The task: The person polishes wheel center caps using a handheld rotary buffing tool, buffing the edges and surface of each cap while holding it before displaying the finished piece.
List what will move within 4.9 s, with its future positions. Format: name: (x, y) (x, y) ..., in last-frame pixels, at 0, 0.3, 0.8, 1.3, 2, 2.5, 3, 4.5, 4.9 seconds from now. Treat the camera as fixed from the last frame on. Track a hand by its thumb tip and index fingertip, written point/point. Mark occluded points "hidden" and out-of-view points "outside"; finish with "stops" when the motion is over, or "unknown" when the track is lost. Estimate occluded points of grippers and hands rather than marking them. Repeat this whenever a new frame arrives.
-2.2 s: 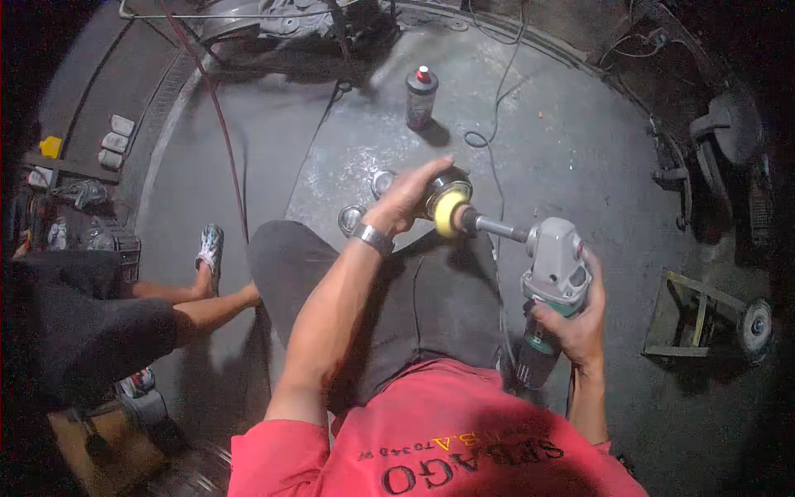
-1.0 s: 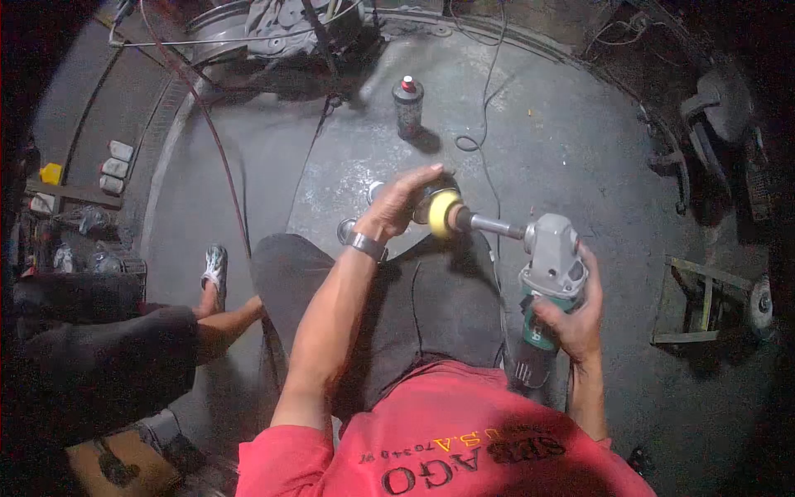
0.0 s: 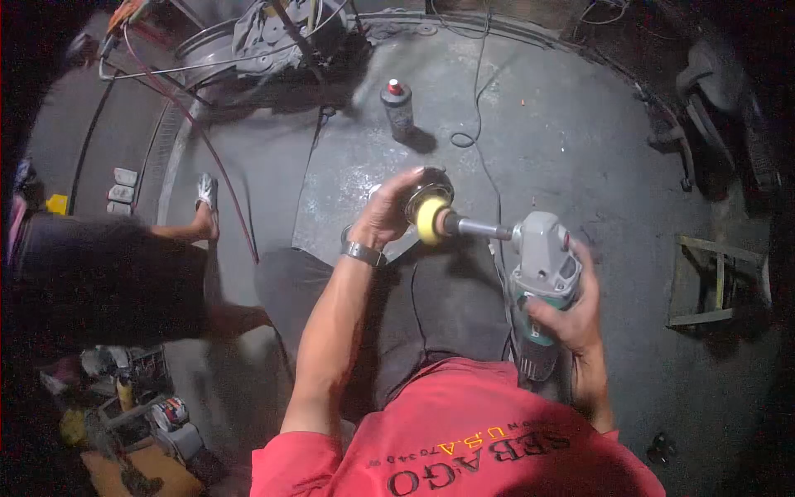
left hand: (418, 169)/(437, 173) (409, 163)/(436, 171) (411, 168)/(431, 167) (404, 161)/(441, 163) (412, 161)/(440, 157) (410, 161)/(447, 162) (414, 171)/(447, 171) (420, 161)/(440, 176) (419, 172)/(432, 185)

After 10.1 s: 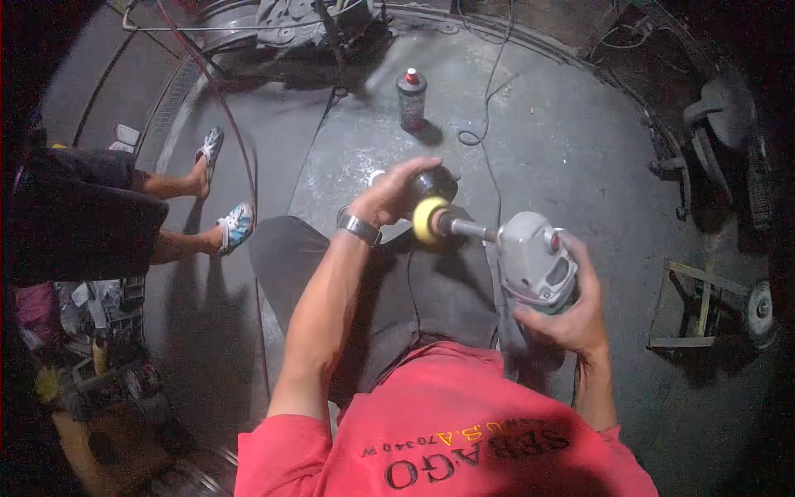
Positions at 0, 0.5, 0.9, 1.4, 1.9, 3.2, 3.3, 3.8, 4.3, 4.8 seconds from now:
rotary buffer with yellow pad: (537, 265) (544, 256) (549, 257) (538, 265) (552, 255) (551, 255) (548, 259) (551, 255) (550, 257) (539, 261)
right hand: (518, 313)/(558, 236) (518, 304)/(561, 230) (525, 299)/(566, 232) (520, 314)/(558, 235) (529, 299)/(568, 228) (528, 299)/(566, 230) (525, 306)/(564, 232) (528, 301)/(569, 227) (528, 303)/(566, 230) (520, 309)/(560, 230)

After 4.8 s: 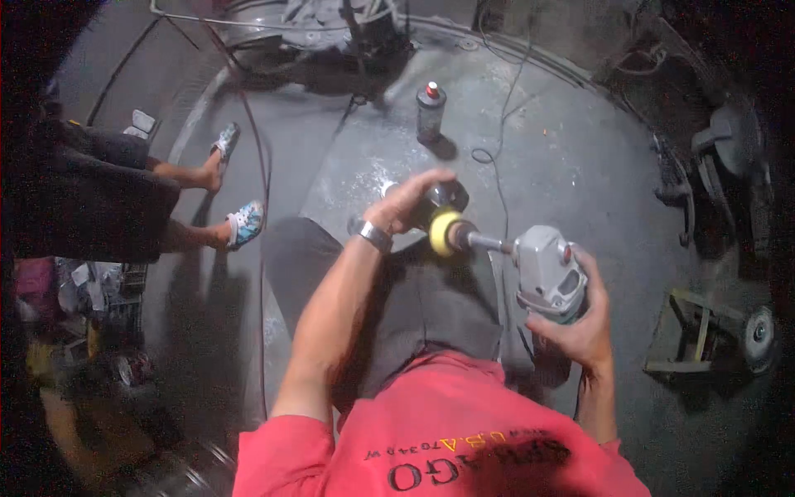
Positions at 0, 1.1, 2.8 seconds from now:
rotary buffer with yellow pad: (549, 277) (590, 268) (589, 251)
glossy black wheel center cap: (445, 198) (407, 153) hidden
left hand: (450, 172)/(455, 188) (373, 128)/(416, 120) unknown
right hand: (529, 321)/(570, 249) (568, 296)/(611, 253) (582, 297)/(603, 257)

